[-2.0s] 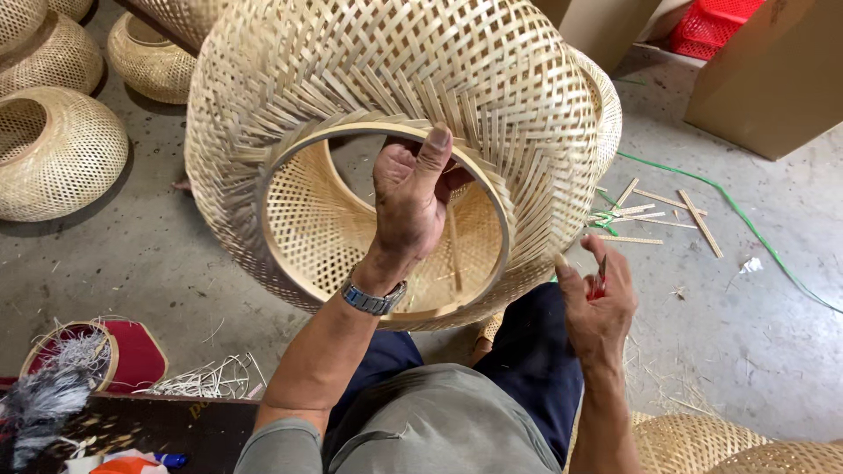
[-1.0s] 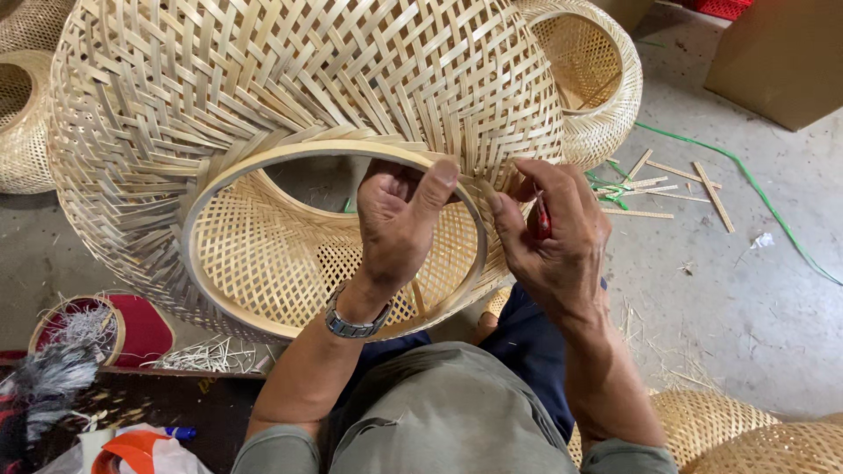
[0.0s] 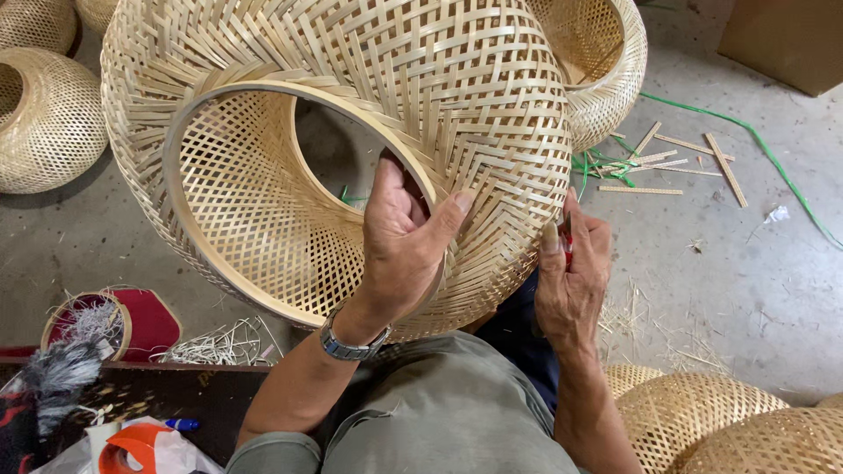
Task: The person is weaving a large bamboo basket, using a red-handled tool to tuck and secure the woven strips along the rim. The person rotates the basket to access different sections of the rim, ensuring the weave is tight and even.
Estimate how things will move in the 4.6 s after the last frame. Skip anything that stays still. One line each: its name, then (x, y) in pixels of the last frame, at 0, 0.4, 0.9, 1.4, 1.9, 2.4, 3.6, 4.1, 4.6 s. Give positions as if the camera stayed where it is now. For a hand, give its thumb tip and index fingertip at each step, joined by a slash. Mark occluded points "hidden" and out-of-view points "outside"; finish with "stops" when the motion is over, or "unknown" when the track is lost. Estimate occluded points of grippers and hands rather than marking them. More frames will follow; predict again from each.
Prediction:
knife with red band and dark handle: (564, 261) (564, 270) (631, 261) (621, 270) (611, 269) (628, 275) (655, 234) (680, 230) (644, 207)
left hand: (465, 191)/(443, 145) (474, 206)/(451, 148) (483, 199)/(463, 153) (498, 206)/(480, 159) (495, 213)/(480, 170) (499, 210)/(482, 168) (497, 218)/(489, 184) (504, 218)/(492, 177) (486, 213)/(475, 168)
right hand: (546, 231)/(572, 190) (544, 247)/(574, 207) (606, 239)/(618, 193) (542, 245)/(548, 201) (549, 228)/(546, 194) (529, 248)/(539, 204) (539, 231)/(521, 192) (533, 235)/(530, 200) (529, 214)/(495, 181)

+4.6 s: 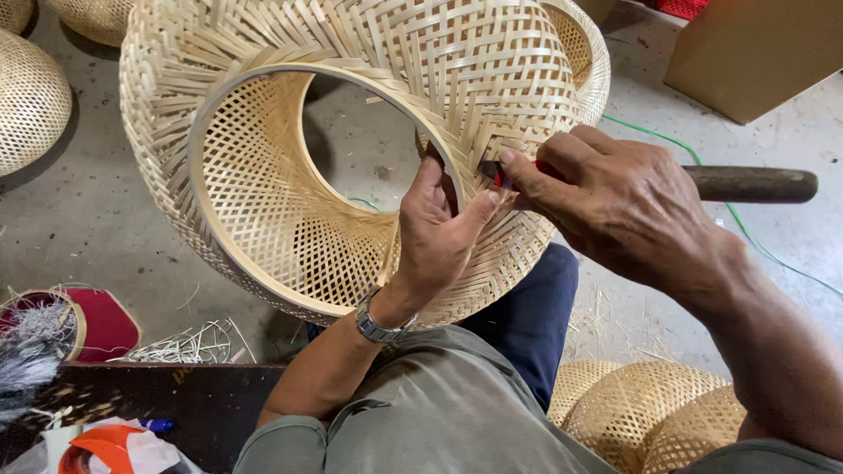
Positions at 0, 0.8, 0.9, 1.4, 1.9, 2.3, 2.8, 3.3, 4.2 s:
large woven bamboo basket: (349, 145) (391, 166) (390, 165) (376, 159) (382, 159) (378, 163) (387, 165) (386, 167) (394, 160)
knife with red band and dark handle: (639, 179) (644, 179) (642, 204) (581, 300) (582, 294) (627, 227) (681, 205) (670, 196) (658, 175)
left hand: (493, 191)/(482, 149) (480, 216)/(484, 163) (480, 218)/(481, 164) (477, 204)/(479, 154) (484, 209)/(487, 164) (489, 214)/(491, 165) (486, 217)/(491, 163) (491, 222)/(498, 168) (465, 245)/(498, 179)
right hand: (534, 190)/(504, 159) (544, 218)/(503, 183) (549, 221)/(513, 185) (516, 283)/(521, 243) (515, 268)/(522, 231) (534, 238)/(547, 175) (559, 217)/(558, 159) (553, 219)/(559, 175) (553, 216)/(568, 206)

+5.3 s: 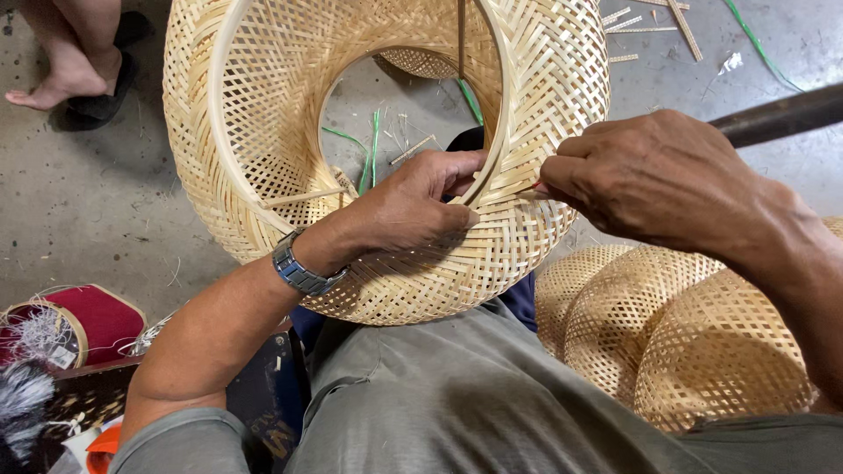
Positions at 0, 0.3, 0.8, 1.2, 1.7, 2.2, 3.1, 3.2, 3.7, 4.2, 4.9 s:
large woven bamboo basket: (387, 118) (389, 118) (390, 115) (406, 101) (386, 38) (409, 23) outside outside outside outside outside
knife with red band and dark handle: (678, 145) (678, 149) (693, 154) (605, 242) (597, 186) (602, 194) (618, 132) (609, 133) (628, 122) (573, 131) (567, 113)
left hand: (476, 219)/(522, 164) (475, 217)/(518, 164) (504, 191)/(496, 196) (507, 186)/(488, 184) (523, 151)/(519, 124) outside outside outside outside outside outside
right hand: (559, 202)/(599, 195) (547, 202)/(576, 185) (622, 134)/(634, 113) (598, 190)/(590, 178) (577, 162)/(615, 88) (587, 178)/(618, 94) (484, 143)/(530, 26) (482, 148)/(529, 28) (498, 128)/(540, 8) (476, 134)/(512, 17) (447, 143)/outside

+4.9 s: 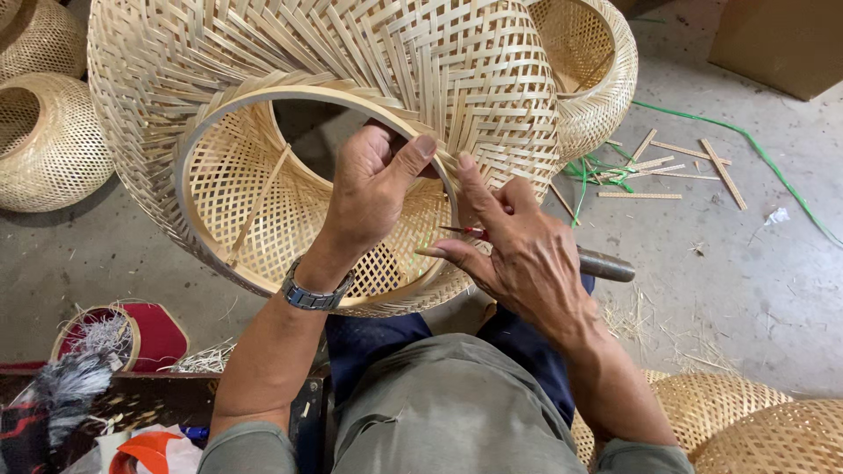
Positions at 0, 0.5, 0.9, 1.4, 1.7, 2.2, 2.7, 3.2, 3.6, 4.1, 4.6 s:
large woven bamboo basket: (324, 134) (333, 137) (348, 143) (346, 152) (367, 156) (366, 164) (375, 169) stops
knife with red band and dark handle: (533, 250) (537, 259) (536, 250) (595, 244) (642, 225) (633, 224) (639, 220) (639, 225) (647, 236) (610, 257) (615, 255)
left hand: (428, 141)/(441, 151) (426, 155)/(432, 144) (438, 192)/(425, 136) (440, 193)/(396, 136) (443, 196)/(418, 143) (447, 212)/(415, 148) (456, 221)/(424, 158) (457, 216)/(424, 155) (457, 217)/(424, 155) (449, 204)/(433, 152) (446, 203)/(433, 150)
right hand: (436, 255)/(468, 160) (432, 262)/(455, 169) (467, 258)/(491, 164) (545, 224)/(554, 198) (521, 229)/(527, 171) (521, 230)/(500, 181) (531, 225)/(516, 179) (512, 229)/(504, 184) (535, 230)/(528, 195) (504, 252)/(508, 204) (512, 240)/(503, 190)

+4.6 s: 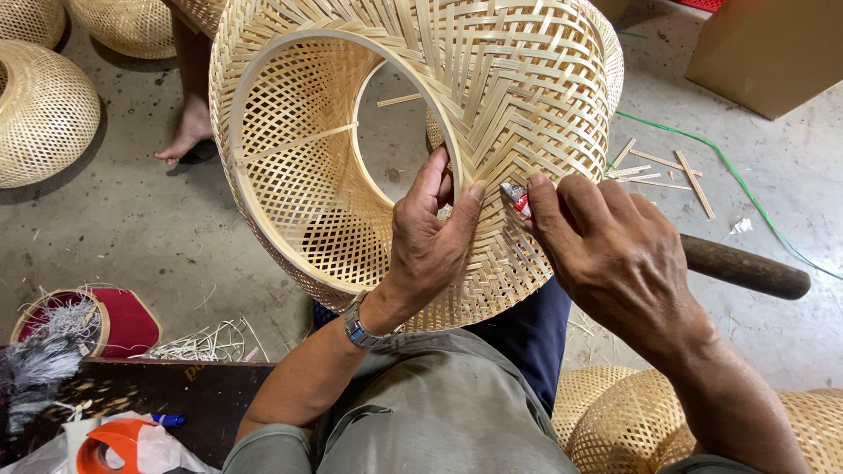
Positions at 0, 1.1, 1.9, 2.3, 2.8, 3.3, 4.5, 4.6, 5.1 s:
large woven bamboo basket: (408, 147) (415, 156) (422, 161) (424, 161) (416, 157) (417, 154) (436, 158) stops
knife with red band and dark handle: (648, 242) (681, 165) (676, 195) (679, 195) (689, 237) (609, 257) (652, 245) (655, 243) (654, 228)
left hand: (480, 186)/(468, 131) (484, 201)/(472, 148) (478, 204)/(476, 155) (463, 191)/(474, 155) (464, 184)/(460, 140) (479, 189)/(466, 157) (502, 174)/(509, 171) (500, 178)/(510, 172) (502, 180)/(513, 164)
right hand: (541, 226)/(539, 175) (561, 215)/(585, 204) (552, 237)/(558, 211) (548, 229)/(548, 209) (566, 224)/(579, 184) (571, 244)/(600, 161) (531, 269)/(540, 212) (531, 269)/(537, 212) (528, 265)/(532, 213)

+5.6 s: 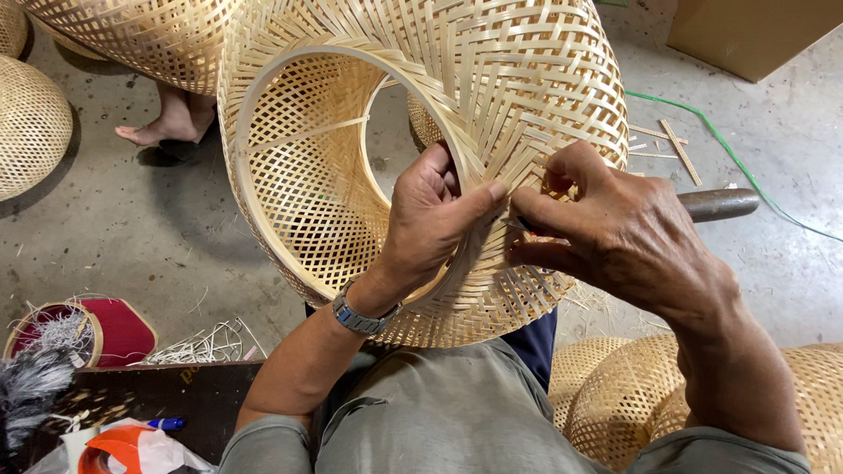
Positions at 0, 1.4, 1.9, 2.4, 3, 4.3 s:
large woven bamboo basket: (421, 155) (409, 116) (404, 90) (396, 84) (407, 82) (481, 34)
knife with red band and dark handle: (632, 213) (588, 251) (530, 279) (485, 282) (481, 304) (458, 298)
left hand: (493, 183)/(495, 153) (368, 82)/(387, 90) (438, 48)/(447, 67) (450, 51)/(436, 81) (462, 73)/(454, 125) (575, 182)/(544, 199)
right hand: (514, 261)/(515, 204) (563, 228)/(602, 173) (509, 249)/(534, 208) (464, 256)/(488, 221) (490, 269)/(478, 267) (503, 203)/(482, 205)

